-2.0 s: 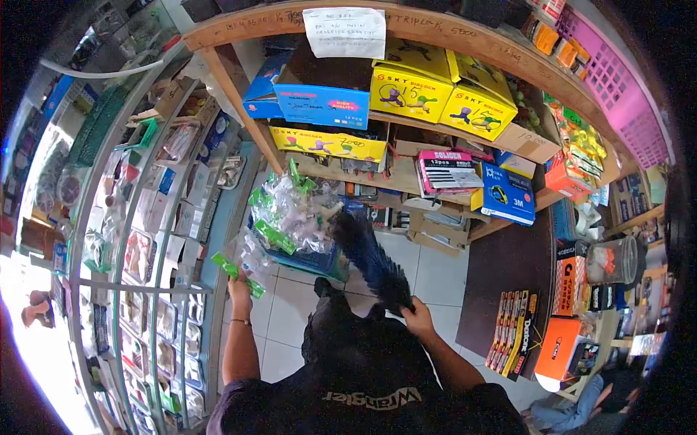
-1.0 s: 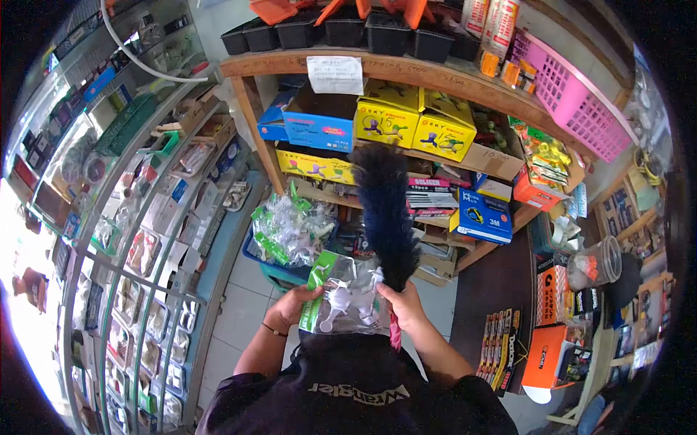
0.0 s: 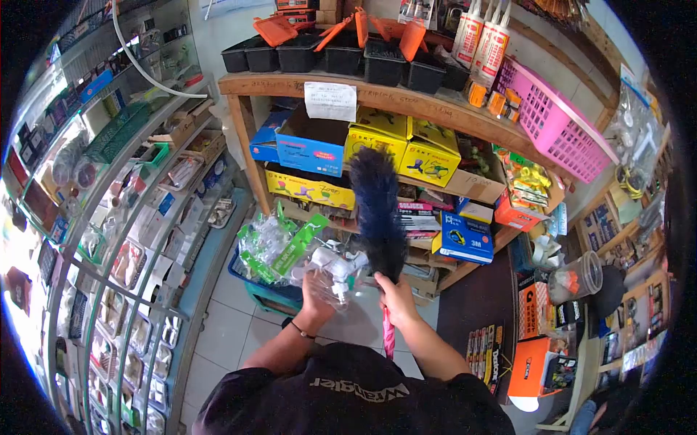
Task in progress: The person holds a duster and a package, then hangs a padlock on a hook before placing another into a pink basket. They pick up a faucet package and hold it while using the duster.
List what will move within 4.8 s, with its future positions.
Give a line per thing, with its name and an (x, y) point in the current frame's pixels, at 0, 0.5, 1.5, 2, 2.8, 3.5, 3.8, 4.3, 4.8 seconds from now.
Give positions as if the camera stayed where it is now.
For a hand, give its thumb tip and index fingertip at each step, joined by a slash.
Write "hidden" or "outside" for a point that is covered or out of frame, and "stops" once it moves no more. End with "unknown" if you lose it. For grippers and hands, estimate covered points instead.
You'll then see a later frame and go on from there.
dark feather duster with pink handle: (381, 226) (375, 274) (358, 306) (386, 286) (345, 317) (391, 284) (387, 287) (380, 285) (342, 315)
white faucet in clear bag with green header: (325, 266) (336, 270) (369, 254) (340, 272) (358, 267) (345, 276) (340, 277) (337, 277) (350, 268)
left hand: (311, 266)/(332, 257) (310, 260)/(337, 258) (332, 268)/(350, 260) (323, 265)/(343, 263) (328, 261)/(356, 256) (317, 263)/(352, 259) (320, 264)/(346, 261) (311, 269)/(341, 261) (312, 273)/(336, 273)
right hand: (379, 274)/(382, 278) (391, 327)/(393, 340) (401, 345)/(402, 356) (402, 341)/(397, 349) (393, 346)/(393, 348) (397, 342)/(401, 354) (397, 341)/(395, 353) (396, 338)/(395, 351) (388, 345)/(391, 353)

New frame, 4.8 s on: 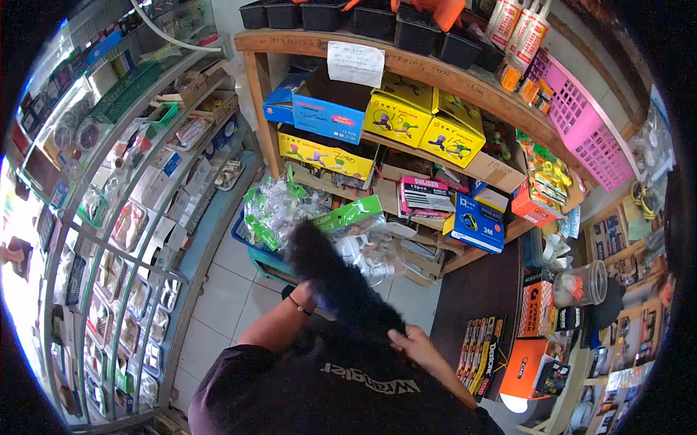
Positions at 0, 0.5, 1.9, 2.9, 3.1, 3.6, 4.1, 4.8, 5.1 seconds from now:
dark feather duster with pink handle: (348, 291) (323, 253) (444, 223) (424, 248) (388, 269) (386, 278) (389, 295) (404, 293) (387, 294)
white faucet in clear bag with green header: (362, 241) (368, 243) (390, 254) (370, 262) (359, 261) (398, 249) (413, 251) (423, 257) (414, 257)
left hand: (321, 244)/(346, 246) (329, 254)/(354, 254) (366, 266)/(355, 243) (344, 246)/(364, 238) (345, 246)/(368, 240) (353, 253)/(367, 241) (360, 238)/(382, 239) (371, 246)/(394, 250) (372, 255)/(390, 253)
right hand: (393, 328)/(395, 337) (369, 312)/(380, 283) (398, 291)/(401, 285) (429, 311)/(423, 327) (405, 323)/(404, 340) (401, 331)/(399, 344) (409, 344)/(408, 358) (417, 346)/(416, 360) (411, 343)/(409, 356)

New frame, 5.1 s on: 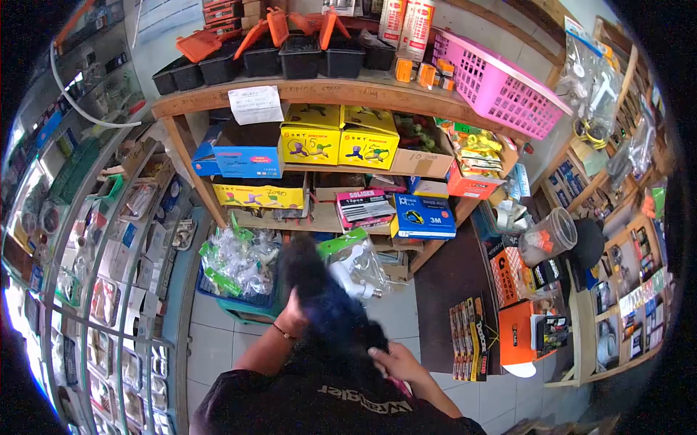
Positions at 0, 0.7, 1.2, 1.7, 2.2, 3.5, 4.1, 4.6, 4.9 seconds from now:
dark feather duster with pink handle: (335, 308) (359, 284) (326, 320) (352, 293) (347, 286) (348, 284) (324, 292) (272, 302) (246, 310)
white faucet in clear bag with green header: (354, 266) (317, 285) (338, 268) (308, 282) (299, 281) (299, 280) (283, 285) (283, 263) (257, 266)
left hand: (312, 276)/(331, 269) (290, 268)/(315, 263) (289, 264)/(314, 260) (288, 265)/(309, 257) (276, 268)/(299, 257) (270, 267)/(294, 263) (259, 273)/(280, 272) (245, 267)/(267, 262) (223, 276)/(240, 270)
right hand: (373, 347)/(377, 360) (375, 340)/(377, 350) (372, 350)/(375, 360) (377, 343)/(378, 354) (370, 341)/(377, 356) (372, 336)/(377, 351) (358, 340)/(362, 350) (321, 337)/(334, 350) (300, 336)/(317, 346)

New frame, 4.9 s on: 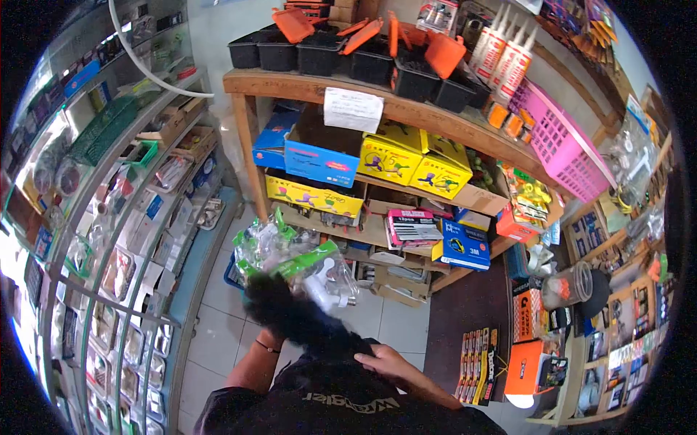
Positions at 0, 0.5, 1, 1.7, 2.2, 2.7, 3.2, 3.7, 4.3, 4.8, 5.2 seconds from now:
dark feather duster with pink handle: (308, 324) (389, 246) (410, 221) (420, 215) stops
white faucet in clear bag with green header: (321, 278) (308, 263) (354, 269) (379, 253) (359, 251) (375, 232) (401, 232) (400, 224) (339, 175) (322, 146) (331, 148)
open blue cardboard box: (323, 153) (323, 153) (323, 153) (323, 153) (323, 153) (323, 153) (323, 153) (323, 153) (306, 160) (308, 170) (305, 171)
left hand: (282, 283)/(301, 280) (277, 267)/(292, 259) (334, 267)/(344, 259) (361, 243)/(373, 241) (340, 239)/(350, 239) (348, 252)/(358, 229) (375, 244)/(383, 226) (348, 181)/(340, 172) (310, 188)/(310, 175) (311, 201)/(305, 189) (311, 200)/(304, 191)
right hand: (357, 353)/(369, 363) (420, 275)/(422, 274) (441, 234)/(441, 224) (400, 229)/(392, 230) (379, 232)/(374, 232) (402, 217)/(397, 215) (429, 244)/(426, 234) (419, 243)/(414, 228) (355, 188)/(349, 187) (325, 140)/(323, 143) (338, 143)/(338, 143)

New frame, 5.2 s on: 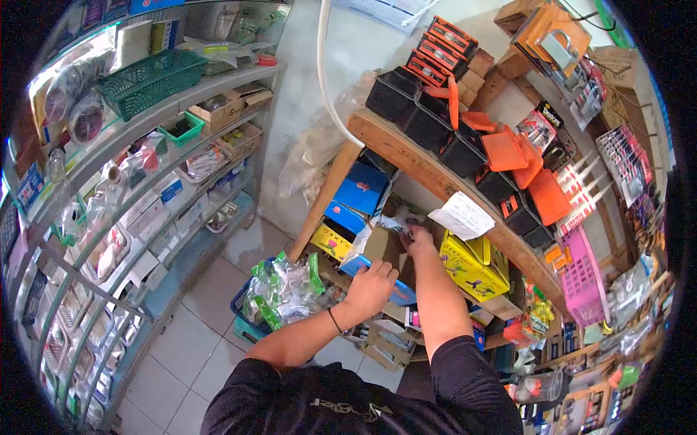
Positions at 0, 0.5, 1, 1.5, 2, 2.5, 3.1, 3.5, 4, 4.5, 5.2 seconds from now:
dark feather duster with pink handle: (446, 305) (446, 305) (446, 305) (434, 305) (426, 304) (419, 330) (359, 357) (357, 334) (342, 327) (319, 325) (310, 332)
white faucet in clear bag with green header: hidden hidden hidden hidden hidden hidden (290, 268) (291, 268) (293, 282) (309, 285) (314, 289)
left hand: (392, 289)/(390, 279) (395, 286)/(396, 274) (395, 290)/(385, 274) (399, 293)/(391, 277) (329, 355)/(325, 353) (296, 303)/(289, 300) (295, 275)/(285, 273) (303, 276)/(297, 280) (289, 295)/(295, 288) (282, 305)/(294, 295) (288, 304)/(293, 292)
right hand: (412, 223)/(411, 222) (416, 225)/(414, 224) (454, 329)/(457, 324) (460, 320)/(466, 315) (454, 319)/(459, 311) (447, 356)/(452, 346) (384, 387)/(386, 381) (377, 366)/(382, 366) (374, 360)/(378, 356) (365, 351)/(366, 342) (363, 355)/(361, 345)

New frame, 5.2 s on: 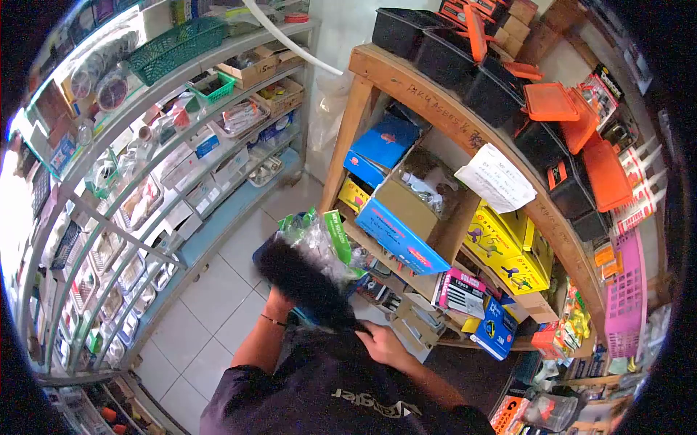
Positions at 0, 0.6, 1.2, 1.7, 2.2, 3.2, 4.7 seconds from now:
dark feather duster with pink handle: (310, 291) (327, 296) (344, 282) (349, 284) (348, 290) (360, 316) (469, 316)
white faucet in clear bag with green header: (323, 246) (331, 253) (314, 276) (317, 276) (344, 255) (374, 278) (428, 316)
left hand: (291, 259)/(301, 247) (296, 270)/(304, 260) (299, 277)/(304, 267) (308, 273)/(310, 265) (304, 273)/(317, 264) (349, 297)/(355, 285) (402, 319)/(409, 319)
right hand: (360, 329)/(362, 317) (371, 332)/(371, 320) (367, 335)/(368, 328) (372, 338)/(374, 333) (373, 337)/(374, 329) (396, 350)/(394, 341) (471, 357)/(471, 350)

